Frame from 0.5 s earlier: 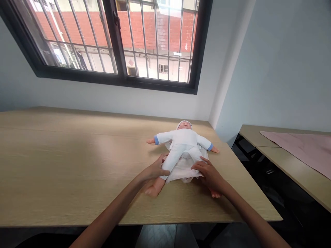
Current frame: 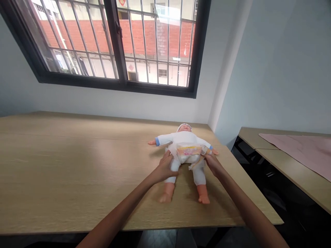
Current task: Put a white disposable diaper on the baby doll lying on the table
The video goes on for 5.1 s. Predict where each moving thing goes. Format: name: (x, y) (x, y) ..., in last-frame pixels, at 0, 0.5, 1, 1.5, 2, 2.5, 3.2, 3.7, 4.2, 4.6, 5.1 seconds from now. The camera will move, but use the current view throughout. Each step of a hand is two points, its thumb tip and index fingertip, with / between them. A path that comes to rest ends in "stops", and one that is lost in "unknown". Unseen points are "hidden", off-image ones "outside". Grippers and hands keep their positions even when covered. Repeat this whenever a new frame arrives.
white disposable diaper: (187, 154) (186, 144) (186, 149) (184, 150) (184, 150) (183, 149) (184, 149) (184, 149) (185, 149) (189, 148) (188, 152)
left hand: (182, 168)/(181, 151) (178, 142)/(175, 144) (176, 146)/(175, 148) (174, 148)/(175, 148) (174, 148)/(175, 149) (174, 148)/(175, 149) (175, 149)/(176, 146) (172, 148)/(171, 148) unknown
right hand: (200, 151)/(196, 147) (197, 138)/(194, 139) unknown

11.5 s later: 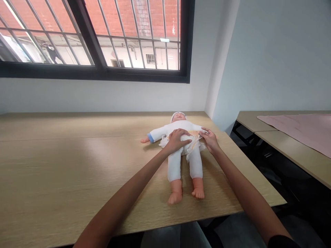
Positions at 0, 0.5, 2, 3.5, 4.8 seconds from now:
white disposable diaper: (186, 144) (185, 143) (180, 142) (179, 138) (179, 139)
left hand: (190, 141)/(189, 136) (190, 141)/(190, 135) (204, 150)/(200, 148) (194, 134)/(197, 136) (200, 135)/(200, 135)
right hand: (199, 132)/(201, 129) (201, 135)/(203, 134) (203, 138)/(205, 142) (207, 134)/(207, 132) (205, 134)/(208, 132)

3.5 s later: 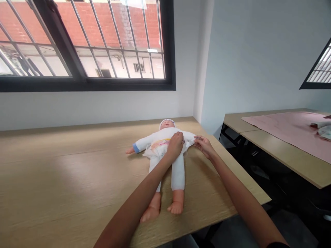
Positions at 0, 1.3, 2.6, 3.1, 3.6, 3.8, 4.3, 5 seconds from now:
left hand: (181, 142)/(184, 143) (187, 142)/(187, 142) (188, 142)/(186, 145) (188, 142)/(186, 145) (187, 142)/(187, 143) (188, 142)/(187, 144) (185, 143)/(186, 144) (188, 143)/(185, 146)
right hand: (194, 140)/(195, 138) (191, 140)/(195, 138) (188, 142)/(191, 141) (187, 142)/(191, 141) (189, 141)/(192, 139) (189, 142)/(192, 138) stops

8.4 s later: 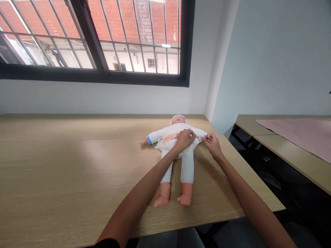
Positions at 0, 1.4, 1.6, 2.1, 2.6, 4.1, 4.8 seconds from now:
left hand: (194, 134)/(195, 137) (194, 137)/(195, 139) (194, 137)/(195, 139) (192, 133)/(192, 136) (193, 131)/(193, 135) (202, 158)/(196, 148) (203, 160)/(197, 151)
right hand: (202, 137)/(208, 138) (200, 138)/(205, 138) (200, 138)/(205, 138) (201, 137)/(206, 138) (202, 136)/(206, 137) (193, 134)/(196, 132) (191, 134)/(189, 127)

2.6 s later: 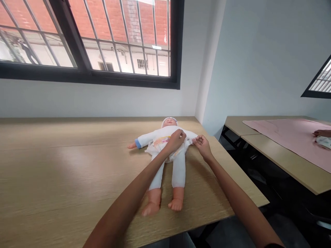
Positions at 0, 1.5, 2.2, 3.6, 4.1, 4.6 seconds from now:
left hand: (184, 135)/(184, 139) (194, 161)/(187, 152) (195, 163)/(189, 155) unknown
right hand: (193, 140)/(197, 140) (184, 137)/(187, 136) (182, 137)/(180, 131) (179, 137)/(176, 136) (169, 144)/(173, 139) (164, 156)/(160, 143)

